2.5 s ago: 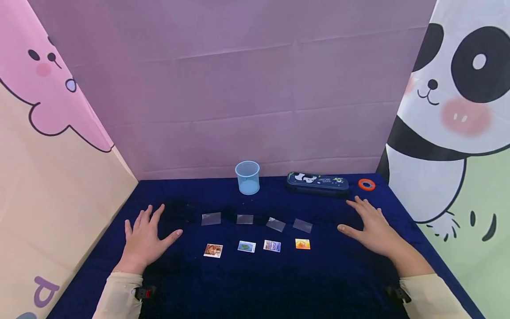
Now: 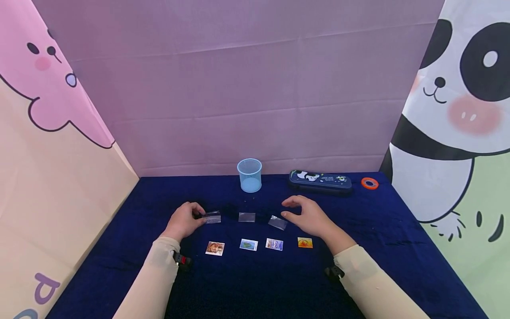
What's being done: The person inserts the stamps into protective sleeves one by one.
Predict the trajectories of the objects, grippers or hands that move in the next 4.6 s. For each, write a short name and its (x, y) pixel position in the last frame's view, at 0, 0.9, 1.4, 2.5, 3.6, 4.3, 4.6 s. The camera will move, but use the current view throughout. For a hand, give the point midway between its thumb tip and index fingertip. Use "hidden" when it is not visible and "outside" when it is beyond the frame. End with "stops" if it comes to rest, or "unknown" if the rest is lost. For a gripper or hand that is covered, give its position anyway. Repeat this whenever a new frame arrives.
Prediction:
clear plastic sleeve: (211, 217) (193, 202) (187, 192) (179, 184) stops
left hand: (216, 215) (200, 202) (194, 190) (186, 181) stops
right hand: (291, 207) (277, 208) (262, 213) (237, 227) (228, 240) stops

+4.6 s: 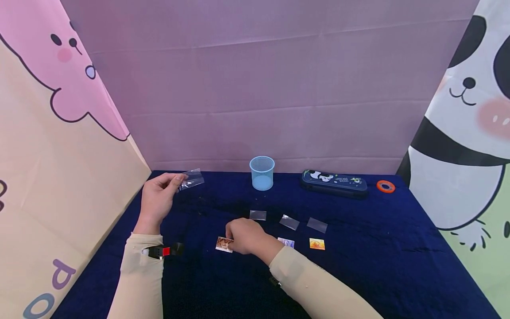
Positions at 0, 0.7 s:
brown picture stamp: (225, 245) (244, 224)
right hand: (239, 241) (258, 219)

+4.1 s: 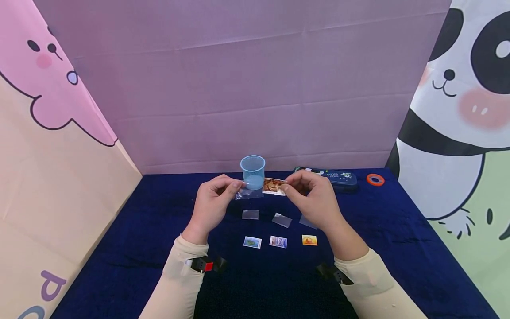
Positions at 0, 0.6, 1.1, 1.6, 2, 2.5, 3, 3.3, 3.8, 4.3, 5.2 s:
brown picture stamp: (274, 187) (270, 188) (270, 190) (270, 190) (270, 190) (269, 190) (269, 192) (270, 192) (267, 194) (263, 192) (262, 193)
right hand: (292, 185) (289, 187) (288, 188) (288, 189) (287, 189) (288, 189) (287, 189) (287, 189) (285, 191) stops

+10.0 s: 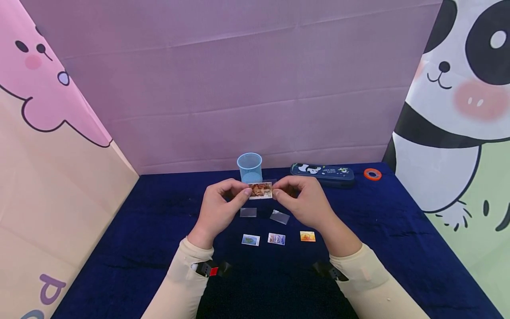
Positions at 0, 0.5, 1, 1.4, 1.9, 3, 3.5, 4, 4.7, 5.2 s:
clear plastic sleeve: (259, 191) (259, 190) (258, 189) (246, 183) (228, 180) (215, 189) (217, 200) (217, 210) stops
brown picture stamp: (260, 191) (260, 191) (257, 190) (244, 183) (227, 181) (214, 190) (215, 200) (215, 210) (212, 213) (213, 214)
left hand: (261, 190) (261, 190) (258, 188) (247, 182) (230, 179) (220, 187) (221, 197) (220, 206) stops
right hand: (282, 190) (281, 192) (280, 191) (280, 191) (274, 198) (262, 214) (260, 223) (261, 232) (263, 235) (264, 237)

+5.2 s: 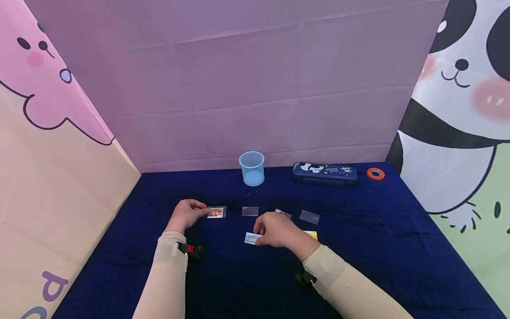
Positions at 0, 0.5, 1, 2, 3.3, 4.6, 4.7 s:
blue and green stamp: (253, 238) (252, 237) (256, 229) (272, 202) (278, 196) (278, 190) (277, 190)
clear plastic sleeve: (250, 211) (250, 211) (250, 211) (250, 211) (251, 216) (247, 186) (247, 184)
left hand: (219, 208) (219, 207) (226, 202) (255, 208) (256, 212) (250, 184) (250, 183)
right hand: (266, 236) (265, 231) (268, 221) (284, 195) (290, 190) (290, 184) (290, 184)

